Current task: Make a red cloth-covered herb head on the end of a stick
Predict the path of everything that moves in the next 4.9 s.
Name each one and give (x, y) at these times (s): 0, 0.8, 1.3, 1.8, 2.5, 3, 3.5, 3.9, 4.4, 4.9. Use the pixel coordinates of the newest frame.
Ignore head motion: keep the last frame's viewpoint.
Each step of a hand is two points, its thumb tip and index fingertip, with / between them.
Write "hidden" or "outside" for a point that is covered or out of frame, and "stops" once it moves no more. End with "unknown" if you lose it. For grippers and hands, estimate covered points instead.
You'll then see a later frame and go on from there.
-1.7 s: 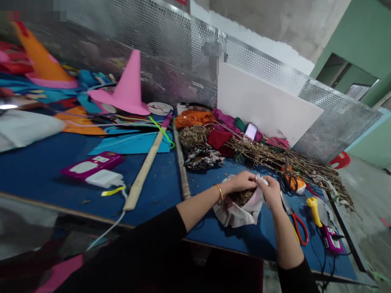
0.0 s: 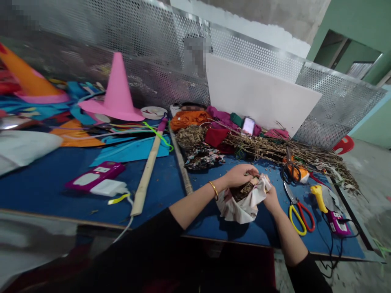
red and gold cloth herb bundle: (243, 199) (244, 202) (245, 198) (248, 192) stops
left hand: (256, 177)/(259, 176) (259, 177)/(260, 181) (251, 186)/(252, 187) (247, 194)/(248, 188) (244, 182)/(244, 174) (246, 187)/(240, 188) (246, 176)/(247, 179) (247, 181)/(248, 178) (245, 174)/(250, 172) (247, 179)/(254, 183)
right hand: (255, 187)/(255, 179) (256, 183)/(255, 175) (263, 176)/(254, 179) stops

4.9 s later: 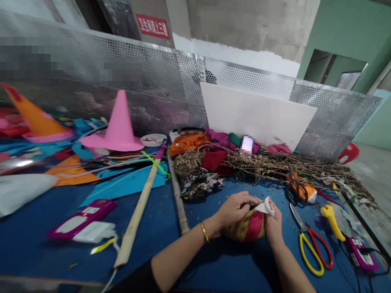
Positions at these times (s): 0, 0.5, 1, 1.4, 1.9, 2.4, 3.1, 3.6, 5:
red and gold cloth herb bundle: (249, 223) (248, 224) (248, 225) (249, 223) (248, 223) (250, 228) (244, 230) stops
left hand: (249, 206)/(257, 210) (253, 210)/(245, 212) (255, 216)/(247, 212) (257, 217)/(252, 215) (247, 206)/(253, 204) (256, 208)/(261, 212) (237, 212)/(238, 202) (233, 225)/(230, 213) (246, 223)/(255, 205)
right hand: (266, 202)/(261, 206) (266, 202)/(261, 209) (265, 202)/(261, 208) (265, 202)/(260, 207) (265, 203)/(259, 203) (248, 216)/(252, 207) (254, 214)/(256, 223) (254, 214)/(258, 226) (251, 221)/(248, 226)

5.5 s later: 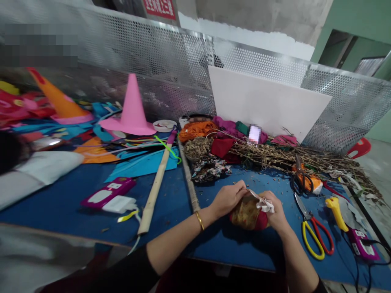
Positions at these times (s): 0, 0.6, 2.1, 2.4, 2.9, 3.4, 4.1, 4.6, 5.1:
red and gold cloth herb bundle: (249, 213) (254, 219) (251, 206) (255, 197) (257, 206) (274, 190) (293, 183) (292, 185) (266, 193)
left hand: (246, 188)/(243, 194) (262, 199)/(259, 205) (253, 183)/(256, 181) (250, 169)/(260, 178) (259, 183)/(261, 190) (227, 197)/(223, 202) (259, 204)/(262, 182) (273, 182)/(275, 170) (268, 189)/(270, 178)
right hand: (261, 199)/(255, 204) (256, 204)/(253, 204) (258, 192)/(253, 190) (259, 183)/(255, 180) (266, 181)/(266, 192) (287, 173)/(288, 180) (317, 170)/(312, 178) (316, 171)/(313, 176) (282, 174)/(281, 184)

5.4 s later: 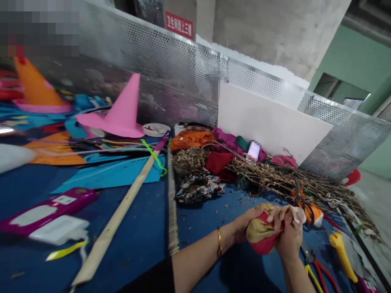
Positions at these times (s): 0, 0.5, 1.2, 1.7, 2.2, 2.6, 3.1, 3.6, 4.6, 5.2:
red and gold cloth herb bundle: (264, 231) (270, 226) (262, 235) (273, 231) (272, 230) (270, 241) (270, 221) (266, 228) (269, 228) (266, 232)
left hand: (266, 210)/(275, 216) (278, 231)/(272, 205) (264, 200)/(271, 223) (284, 254)/(277, 208) (284, 251)/(280, 219) (280, 255)/(276, 239) (276, 225)/(270, 199) (265, 202)/(274, 219) (277, 229)/(270, 204) (270, 225)/(268, 223)
right hand: (287, 210)/(286, 221) (300, 203)/(292, 214) (286, 218)/(283, 227) (298, 202)/(292, 211) (290, 203)/(288, 212) (280, 207)/(282, 219) (296, 203)/(295, 211) (294, 211)/(290, 223) (289, 201)/(286, 212) (280, 205)/(282, 212)

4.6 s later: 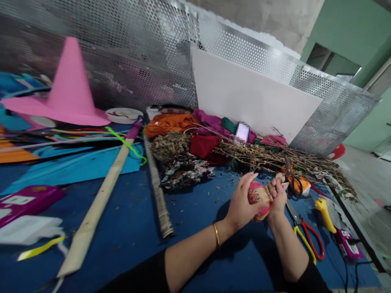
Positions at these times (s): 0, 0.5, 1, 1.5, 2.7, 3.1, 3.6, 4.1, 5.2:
red and gold cloth herb bundle: (259, 201) (257, 204) (256, 202) (252, 202) (254, 209) (261, 199) (255, 205) (262, 205) (256, 208)
left hand: (267, 201)/(260, 180) (260, 198)/(258, 197) (262, 199)/(258, 190) unknown
right hand: (278, 176)/(276, 186) (270, 181)/(272, 187) (283, 180)/(279, 190) (272, 181)/(267, 190) (278, 178)/(273, 189) (291, 176)/(285, 187) (282, 176)/(277, 184) (286, 175)/(281, 185) (279, 176)/(276, 187)

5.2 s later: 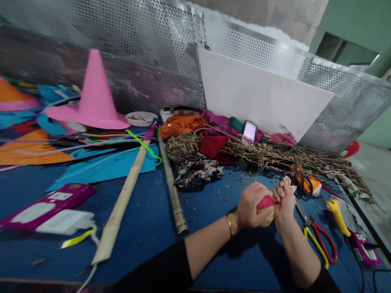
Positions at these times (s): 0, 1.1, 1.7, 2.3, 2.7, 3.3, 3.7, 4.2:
red and gold cloth herb bundle: (265, 208) (267, 216) (265, 219) (269, 208) (272, 202) (266, 205) (265, 211) (270, 205)
left hand: (272, 206)/(273, 197) (270, 194)/(267, 191) (265, 185)/(269, 203) (276, 213)/(272, 190) (280, 213)/(271, 183) (266, 210)/(271, 188) (265, 192)/(270, 200) (268, 189)/(271, 186)
right hand: (287, 176)/(284, 186) (295, 178)/(289, 189) (289, 179)/(285, 192) (298, 178)/(291, 189) (302, 174)/(295, 184) (302, 175)/(296, 189) (295, 181)/(286, 193) (299, 175)/(292, 184)

